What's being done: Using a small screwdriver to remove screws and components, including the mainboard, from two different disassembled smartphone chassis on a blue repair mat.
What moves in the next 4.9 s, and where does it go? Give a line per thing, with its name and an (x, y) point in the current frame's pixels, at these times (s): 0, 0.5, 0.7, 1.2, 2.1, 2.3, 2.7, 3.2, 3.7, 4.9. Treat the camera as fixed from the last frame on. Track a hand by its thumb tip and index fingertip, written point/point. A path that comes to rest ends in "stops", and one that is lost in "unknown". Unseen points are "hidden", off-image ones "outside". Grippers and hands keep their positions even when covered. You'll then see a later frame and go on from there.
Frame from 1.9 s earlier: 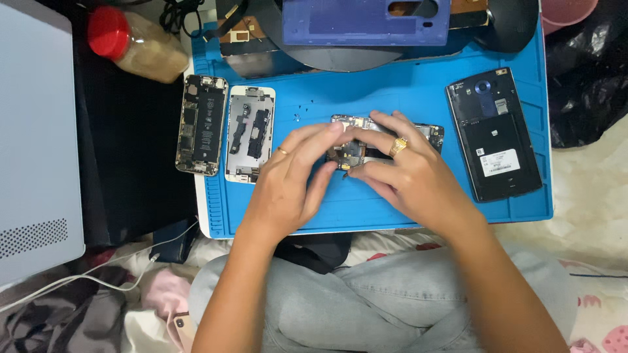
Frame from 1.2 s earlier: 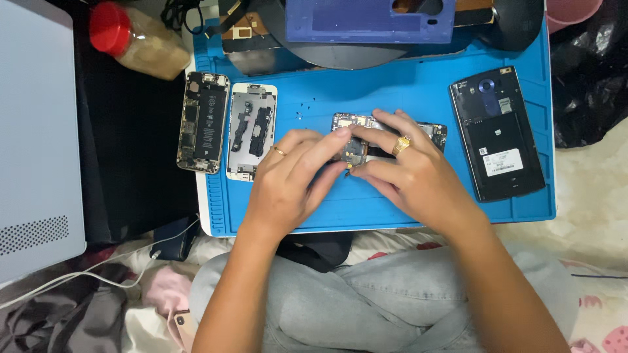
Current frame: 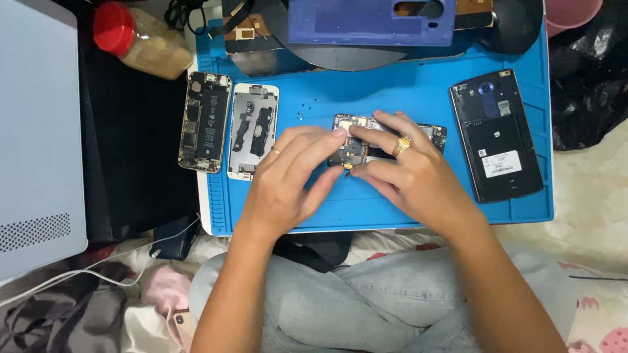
gold precision screwdriver: hidden (316, 146) (282, 132) (280, 122) (314, 127) (317, 127) (326, 131) (340, 133) (335, 133) (332, 129)
phone chassis with silver midframe: (389, 145) (388, 146) (387, 147) (382, 156) (382, 165) stops
phone mainboard: (353, 144) (353, 144) (352, 145) (347, 157) (346, 169) stops
left hand: (341, 167)/(342, 135) (334, 160)/(315, 122) (305, 141)/(246, 95) (293, 122)/(289, 122) (326, 142)/(299, 103) (329, 141)/(304, 104) (333, 143)/(319, 108) (334, 138)/(345, 110) (344, 139)/(339, 109) (334, 139)/(332, 101)
right hand: (358, 176)/(361, 174) (360, 177)/(356, 173) (361, 180)/(356, 176) (355, 192)/(355, 188) (361, 202)/(356, 203) stops

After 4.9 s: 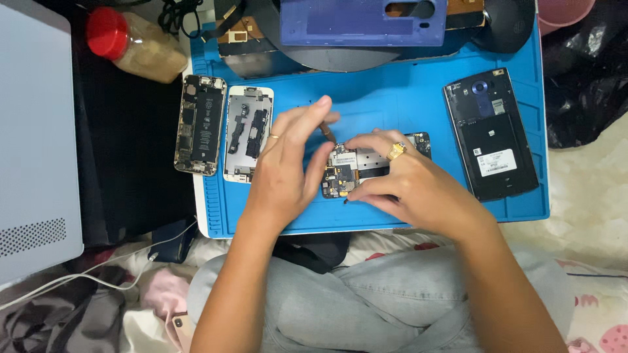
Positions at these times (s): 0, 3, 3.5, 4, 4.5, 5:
gold precision screwdriver: (326, 130) hidden hidden (170, 220) (297, 167) (295, 161)
phone mainboard: (342, 171) (341, 160) stops
right hand: (356, 203)/(351, 202) (359, 191)/(349, 134) (365, 186)/(344, 133) (361, 194)/(355, 139) stops

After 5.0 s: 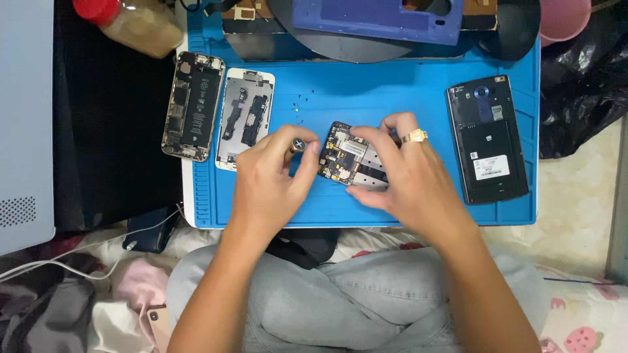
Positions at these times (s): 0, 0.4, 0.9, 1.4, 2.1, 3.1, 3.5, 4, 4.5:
gold precision screwdriver: (295, 150) (293, 149) (300, 149) (305, 153) (342, 177) (345, 177) (289, 144) stops
left hand: (312, 145)/(313, 147) (309, 145)/(312, 144) (309, 151)/(317, 144) (319, 154)/(321, 148) (342, 181)/(340, 172) (345, 192)/(339, 172) (290, 145)/(311, 122) (299, 138)/(315, 137) (299, 136)/(312, 146)

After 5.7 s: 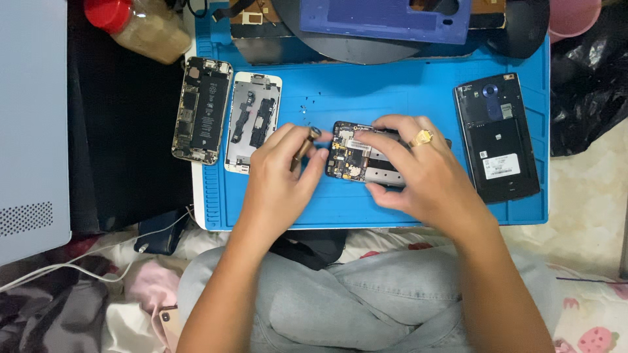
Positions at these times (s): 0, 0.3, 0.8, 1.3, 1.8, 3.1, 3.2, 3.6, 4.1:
gold precision screwdriver: (305, 147) (320, 165) (300, 171) (332, 167) (343, 165) hidden hidden hidden hidden
phone mainboard: (350, 153) (352, 153) (350, 150) (345, 142) (345, 141) (344, 133) stops
left hand: (321, 150)/(318, 153) (332, 175)/(327, 166) (317, 161)/(328, 148) (353, 175)/(336, 147) (357, 173)/(342, 148) (370, 174)/(384, 153) (367, 171)/(388, 161) (373, 174)/(383, 154) (369, 172)/(379, 149)

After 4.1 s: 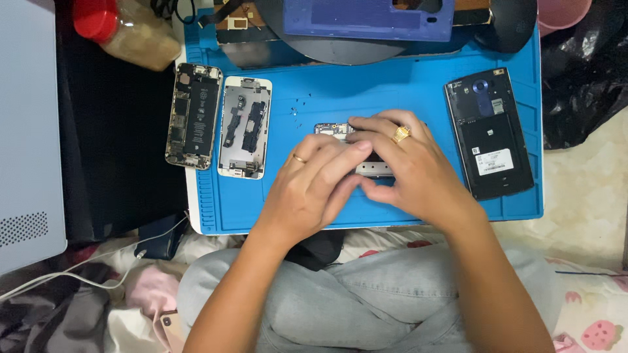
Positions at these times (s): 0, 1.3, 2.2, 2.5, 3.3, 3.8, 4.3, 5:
gold precision screwdriver: hidden (262, 115) (291, 140) (292, 140) (288, 141) (260, 138) (250, 142) (283, 144)
phone mainboard: (336, 132) (339, 150) (338, 149) (338, 150) (337, 150) (332, 151) (324, 153) (331, 155)
left hand: (359, 172)/(366, 148) (281, 114)/(274, 111) (305, 150)/(300, 138) (309, 149)/(303, 138) (307, 151)/(299, 137) (279, 140)/(268, 129) (265, 140)/(256, 133) (295, 144)/(303, 127)
right hand: (357, 176)/(349, 135) (359, 178)/(351, 139) (359, 178)/(349, 139) (360, 178)/(349, 139) (331, 187)/(337, 156) (347, 145)/(349, 146) (330, 99)/(324, 99) (346, 190)/(343, 128)

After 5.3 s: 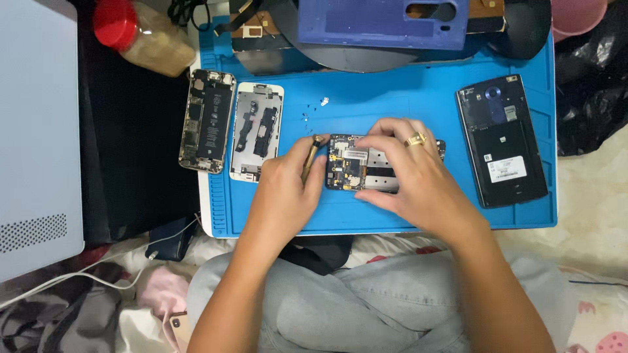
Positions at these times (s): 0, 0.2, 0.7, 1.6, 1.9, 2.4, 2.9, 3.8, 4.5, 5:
gold precision screwdriver: (310, 159) (311, 159) (307, 154) (300, 158) (286, 156) (271, 152) (273, 153) (267, 152) (277, 152) (265, 143)
phone mainboard: (349, 163) (351, 162) (349, 165) (351, 169) (385, 132) (377, 95) (376, 95) (372, 90) stops
left hand: (322, 157)/(326, 141) (324, 158)/(326, 145) (332, 159)/(326, 153) (328, 163)/(320, 169) (312, 153)/(318, 147) (294, 154)/(303, 144) (295, 155)/(303, 144) (287, 151)/(297, 144) (296, 150)/(305, 142) (277, 145)/(296, 142)
right hand: (358, 197)/(359, 144) (358, 197)/(362, 147) (360, 196)/(365, 160) (354, 185)/(361, 137) (392, 130)/(409, 114) (382, 112)/(395, 91) (378, 114)/(389, 93) (373, 172)/(375, 147) (265, 224)/(273, 222) (369, 223)/(365, 165)

